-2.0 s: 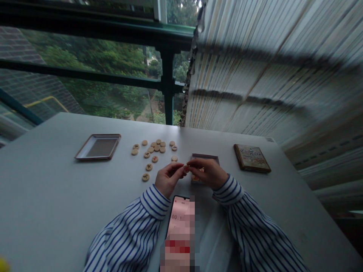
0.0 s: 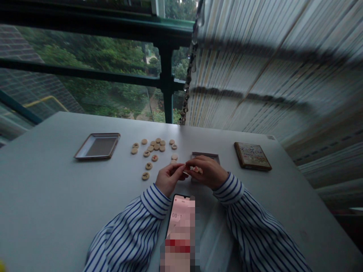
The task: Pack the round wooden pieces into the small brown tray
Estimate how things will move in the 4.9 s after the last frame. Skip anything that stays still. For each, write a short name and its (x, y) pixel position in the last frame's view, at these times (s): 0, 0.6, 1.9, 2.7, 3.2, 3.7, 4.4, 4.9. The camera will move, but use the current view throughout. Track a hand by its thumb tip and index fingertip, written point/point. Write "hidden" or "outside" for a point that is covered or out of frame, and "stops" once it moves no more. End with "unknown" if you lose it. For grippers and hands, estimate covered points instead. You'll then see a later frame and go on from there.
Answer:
round wooden piece with red character: (186, 167) (187, 166) (195, 162) stops
left hand: (185, 168)/(186, 166) (187, 168)/(186, 165) (190, 179)/(194, 174) stops
right hand: (188, 172)/(185, 168) (190, 169)/(188, 165) (195, 161)/(196, 162) (195, 162)/(197, 163) (196, 163)/(196, 163) stops

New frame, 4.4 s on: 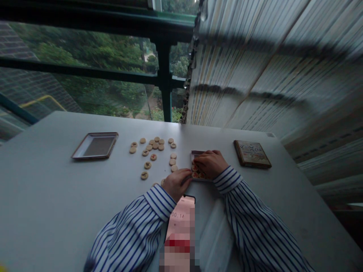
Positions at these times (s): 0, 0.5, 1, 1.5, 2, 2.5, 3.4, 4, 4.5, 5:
left hand: (190, 178)/(194, 174) (191, 178)/(194, 174) (190, 178)/(194, 174) (191, 178)/(194, 174) (187, 174)/(189, 169) (161, 158)/(161, 153) (141, 152)/(142, 149) (141, 151)/(142, 146) stops
right hand: (196, 163)/(194, 163) (196, 164)/(194, 162) (196, 164)/(194, 163) (197, 163)/(195, 163) (203, 154)/(199, 152) (211, 148)/(205, 144) (169, 147)/(165, 145) (151, 149)/(149, 149) (149, 151)/(150, 151) (144, 145)/(144, 144)

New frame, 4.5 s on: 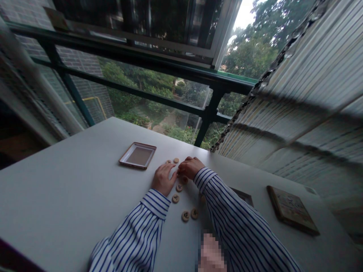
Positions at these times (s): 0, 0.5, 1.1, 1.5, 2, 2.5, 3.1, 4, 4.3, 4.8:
round wooden piece with black character: (179, 169) (180, 165) (178, 169) (171, 171) (170, 177) (170, 177) hidden hidden hidden hidden
round wooden piece with black character: hidden hidden hidden (188, 169) (188, 169) (187, 170) (185, 165) (183, 172) (188, 174) (194, 181)
left hand: (175, 172)/(176, 165) (178, 172)/(178, 165) (178, 172)/(178, 166) (172, 174)/(173, 168) (170, 179)/(171, 173) (172, 179)/(172, 173) (179, 176)/(179, 169) (183, 175)/(184, 169) (184, 177)/(184, 170) (188, 175)/(189, 170)
right hand: (182, 173)/(181, 173) (180, 167)/(178, 165) (179, 167)/(176, 167) (188, 163)/(186, 162) (188, 169)/(189, 168) (187, 171)/(187, 171) (185, 167)/(185, 166) (184, 172)/(184, 170) (189, 173)/(187, 171) (196, 180)/(194, 179)

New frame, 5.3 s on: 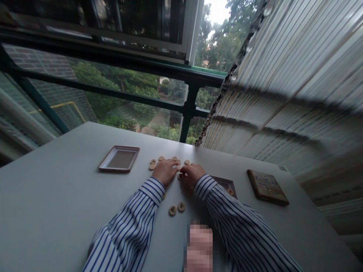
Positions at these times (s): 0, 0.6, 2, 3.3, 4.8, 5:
left hand: (178, 168)/(179, 165) (181, 168)/(180, 170) (175, 155)/(177, 158) (158, 158)/(157, 157) (155, 168)/(152, 166) (155, 168)/(152, 167)
right hand: (182, 175)/(182, 175) (188, 157)/(186, 157) (179, 159)/(177, 154) (174, 162)/(174, 160) (174, 169)/(174, 166) (174, 167)/(174, 164)

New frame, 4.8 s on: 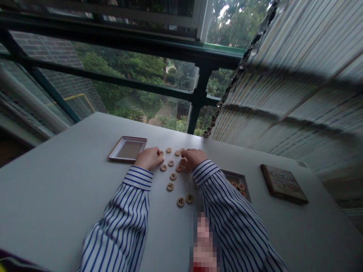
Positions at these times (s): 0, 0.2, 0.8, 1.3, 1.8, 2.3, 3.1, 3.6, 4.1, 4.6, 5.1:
round wooden piece with red character: (160, 156) (160, 156) (161, 153) (162, 151) (165, 149) (169, 150) (173, 150) (176, 148) (192, 154) (209, 163) (227, 163)
left hand: (163, 159)/(160, 157) (163, 159)/(160, 157) (163, 152)/(162, 152) (165, 150)/(166, 149) (166, 150)/(167, 146) (171, 150)/(172, 146) (173, 147)/(174, 146) (176, 147)/(177, 144) (192, 153)/(192, 149) (211, 163)/(209, 159) (228, 164)/(225, 160)
right hand: (182, 161)/(183, 158) (182, 159)/(182, 156) (183, 155)/(182, 152) (182, 154)/(181, 152) (182, 154)/(180, 152) (177, 152)/(174, 150) (175, 149)/(174, 148) (181, 147)/(179, 145) (203, 154)/(199, 151) (223, 161)/(218, 157) (231, 163)/(226, 158)

